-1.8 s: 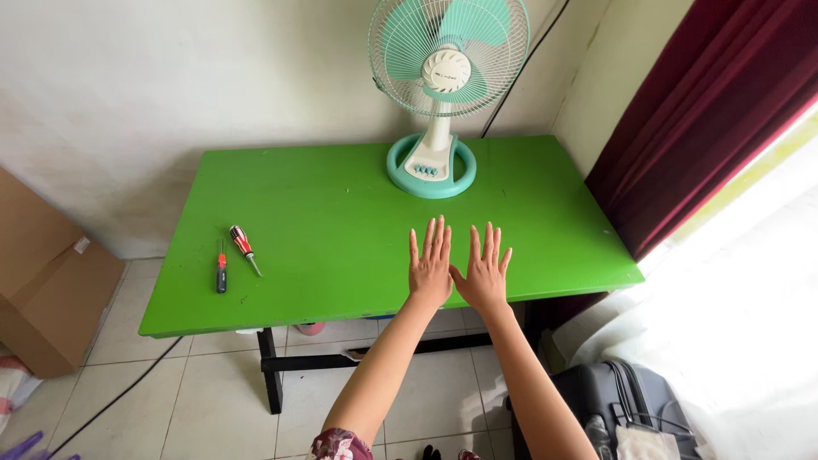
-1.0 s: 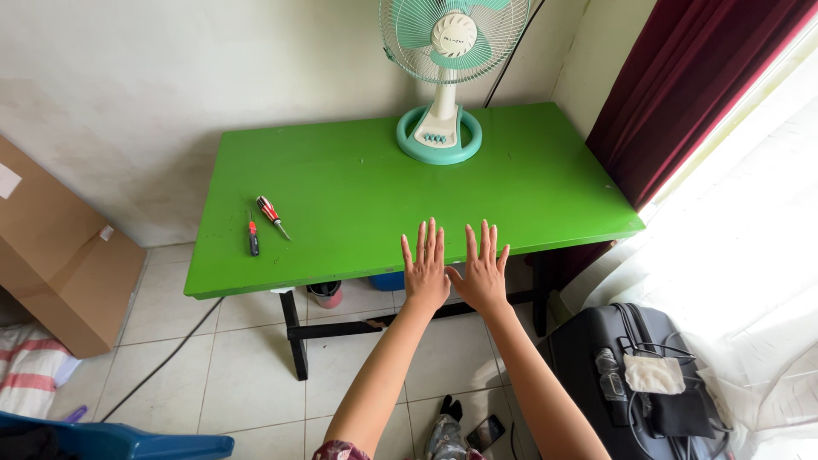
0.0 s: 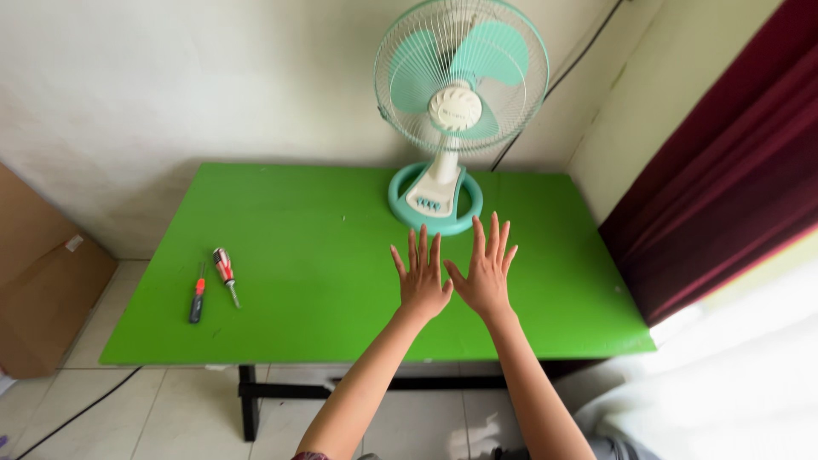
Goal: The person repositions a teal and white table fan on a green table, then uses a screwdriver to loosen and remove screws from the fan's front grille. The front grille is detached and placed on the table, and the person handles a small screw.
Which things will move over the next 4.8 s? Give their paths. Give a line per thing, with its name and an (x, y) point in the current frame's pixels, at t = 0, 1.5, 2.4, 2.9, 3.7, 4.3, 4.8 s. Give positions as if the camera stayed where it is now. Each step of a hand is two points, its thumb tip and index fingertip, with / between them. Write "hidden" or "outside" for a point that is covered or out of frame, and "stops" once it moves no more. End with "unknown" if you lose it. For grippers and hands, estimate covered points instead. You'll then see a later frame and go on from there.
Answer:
teal and white table fan: (452, 123) (465, 89) (459, 63) (471, 86) (479, 146) (482, 156) (477, 156)
left hand: (451, 280)/(435, 233) (390, 116)/(384, 103) (427, 110)/(397, 90) (440, 153)/(411, 135) (414, 188)/(403, 166) (414, 208)/(400, 180) (398, 191)/(393, 179)
right hand: (445, 264)/(478, 217) (518, 56)/(564, 29) (540, 7)/(551, 3) (550, 43)/(560, 36) (535, 134)/(569, 132) (463, 181)/(520, 159) (448, 184)/(495, 157)

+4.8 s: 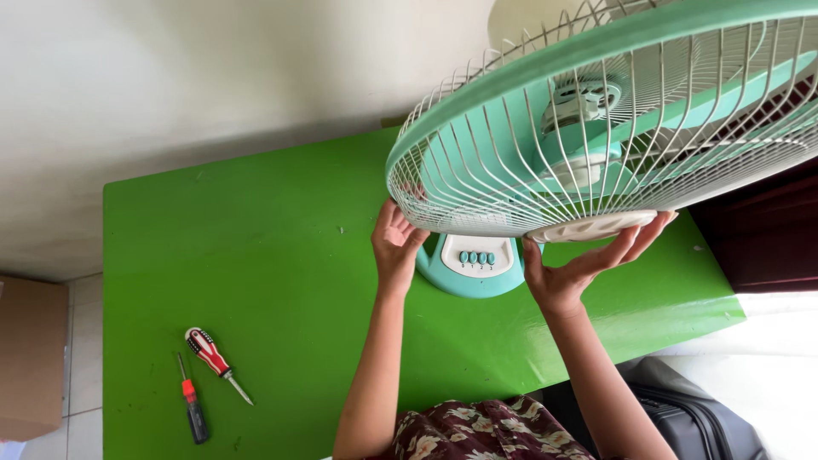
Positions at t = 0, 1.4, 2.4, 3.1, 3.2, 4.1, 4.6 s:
teal and white table fan: (562, 160) (541, 141) (624, 215) (592, 224) (590, 223) (570, 204) (557, 224)
left hand: (430, 228)/(409, 188) (476, 267)/(424, 235) (520, 316)/(525, 309) (571, 340)/(544, 304) (582, 341)/(555, 310) (538, 331)/(515, 292) (518, 341)/(466, 253)
right hand: (529, 240)/(641, 229) (611, 247)/(685, 219) (618, 350)/(645, 363) (623, 346)/(623, 329) (630, 344)/(628, 331) (596, 353)/(605, 328) (779, 261)/(766, 86)

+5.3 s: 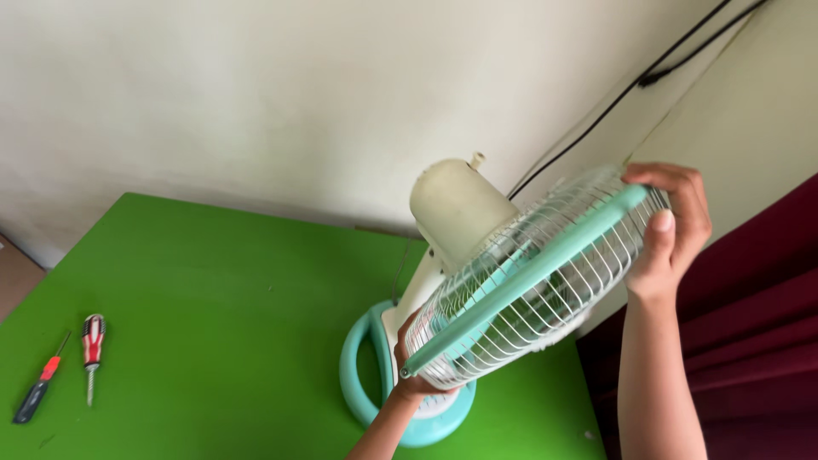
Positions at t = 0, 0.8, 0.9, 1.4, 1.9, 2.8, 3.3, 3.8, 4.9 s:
teal and white table fan: (498, 291) (489, 295) (482, 303) (439, 364) (416, 370) (409, 378) (397, 363) (396, 372) (376, 360)
left hand: (465, 377)/(424, 304) (434, 346)/(433, 269) (424, 346)/(427, 269) (408, 377)/(430, 316) (409, 378)/(424, 329) (411, 368)/(406, 330) (391, 375)/(365, 332) (392, 392)/(369, 356) (403, 322)/(408, 316)
right hand: (664, 216)/(630, 187) (736, 281)/(680, 265) (726, 305)/(671, 293) (638, 421)/(618, 409) (608, 434)/(592, 420) (583, 377)/(585, 367) (535, 340)/(534, 322) (535, 310)/(534, 309) (439, 305)/(438, 294)

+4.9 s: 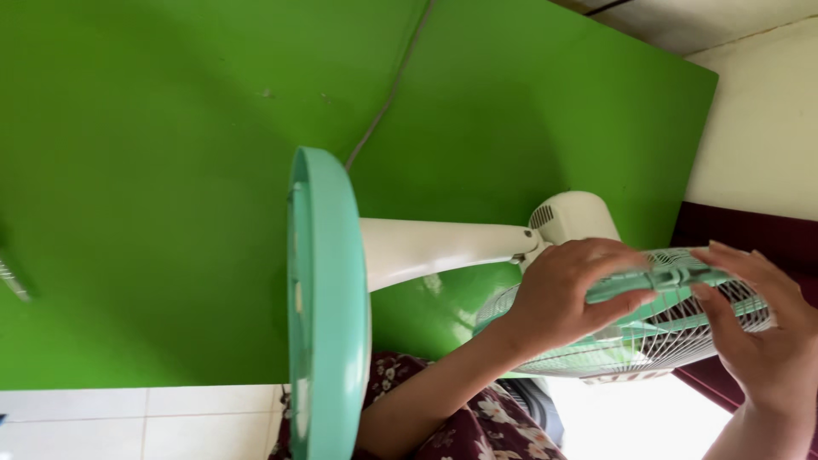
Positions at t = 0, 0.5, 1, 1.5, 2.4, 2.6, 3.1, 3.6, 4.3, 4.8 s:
teal and white table fan: (537, 287) (533, 285) (543, 317) (526, 289) (545, 290) (532, 299) (535, 332) (523, 373) (578, 396) (589, 346)
left hand: (649, 305)/(635, 275) (658, 331)/(650, 308) (641, 345)/(631, 303) (501, 330)/(463, 267) (544, 199)/(522, 180) (541, 198)/(520, 185) (554, 336)/(540, 264) outside/(581, 456) outside (349, 330)/(348, 251)
right hand: (697, 286)/(704, 268) (703, 318)/(703, 306) (686, 347)/(703, 297) (689, 304)/(698, 262) (607, 383)/(607, 375) (586, 407)/(596, 394) (647, 348)/(631, 329) (608, 341)/(609, 335) (618, 358)/(620, 349) (581, 368)/(606, 366)

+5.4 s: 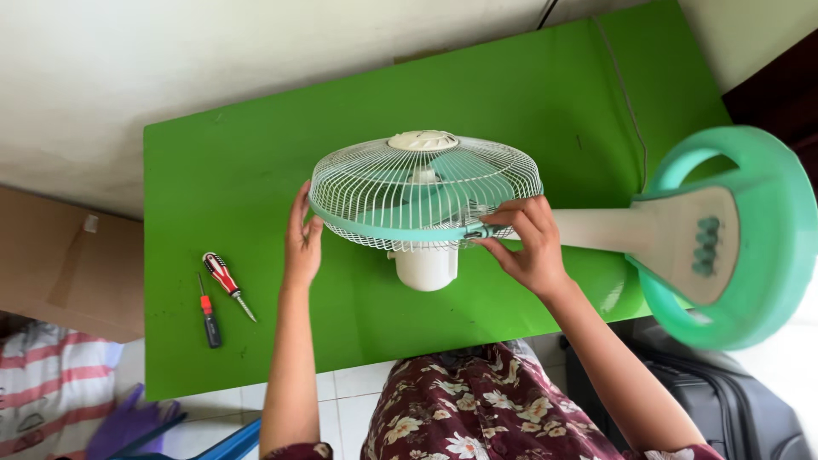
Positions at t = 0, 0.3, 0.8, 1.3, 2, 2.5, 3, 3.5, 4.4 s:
teal and white table fan: (511, 211) (511, 212) (495, 220) (489, 214) (502, 223) (510, 228) (510, 210) stops
left hand: (321, 218)/(305, 186) (429, 245)/(408, 217) (468, 255)/(468, 238) (466, 243)/(461, 230) (458, 257)/(449, 217) (459, 265)/(456, 230) (450, 317)/(448, 283) outside/(373, 436) outside/(143, 444)
right hand: (479, 241)/(490, 222) (484, 243)/(493, 220) (486, 249)/(492, 228) (483, 242)/(488, 218) (478, 250)/(485, 232) (490, 261)/(493, 244) (491, 332)/(502, 303) (425, 453)/(422, 422) outside/(184, 441)

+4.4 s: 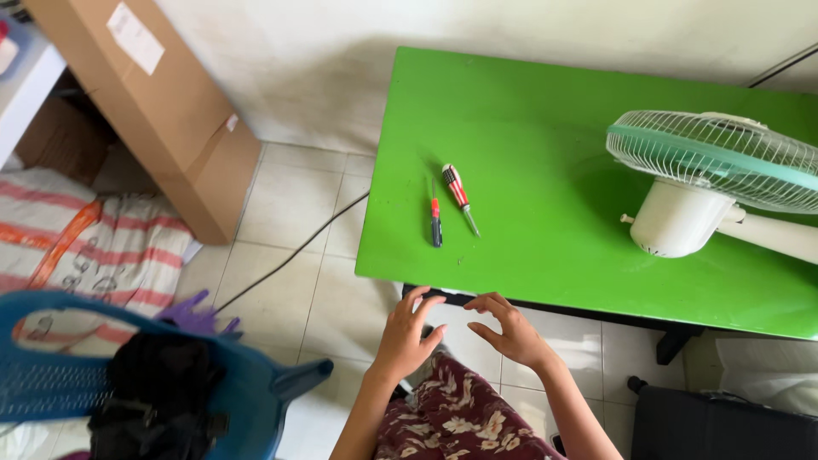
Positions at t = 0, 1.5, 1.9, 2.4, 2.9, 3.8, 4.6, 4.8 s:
teal and white table fan: (735, 185) (735, 185) (735, 185) (735, 185) (735, 185) (735, 185) (731, 239) (733, 239)
black and orange screwdriver: (436, 213) (424, 235) (427, 260) (477, 374) (572, 441) outside outside outside
left hand: (446, 328)/(441, 298) (405, 230)/(429, 224) (421, 249)/(432, 246) (472, 359)/(478, 352) (562, 422)/(562, 407) outside outside outside
right hand: (471, 329)/(469, 309) (419, 249)/(429, 245) (422, 283)/(431, 279) (469, 387)/(480, 394) (562, 446)/(572, 446) outside outside outside

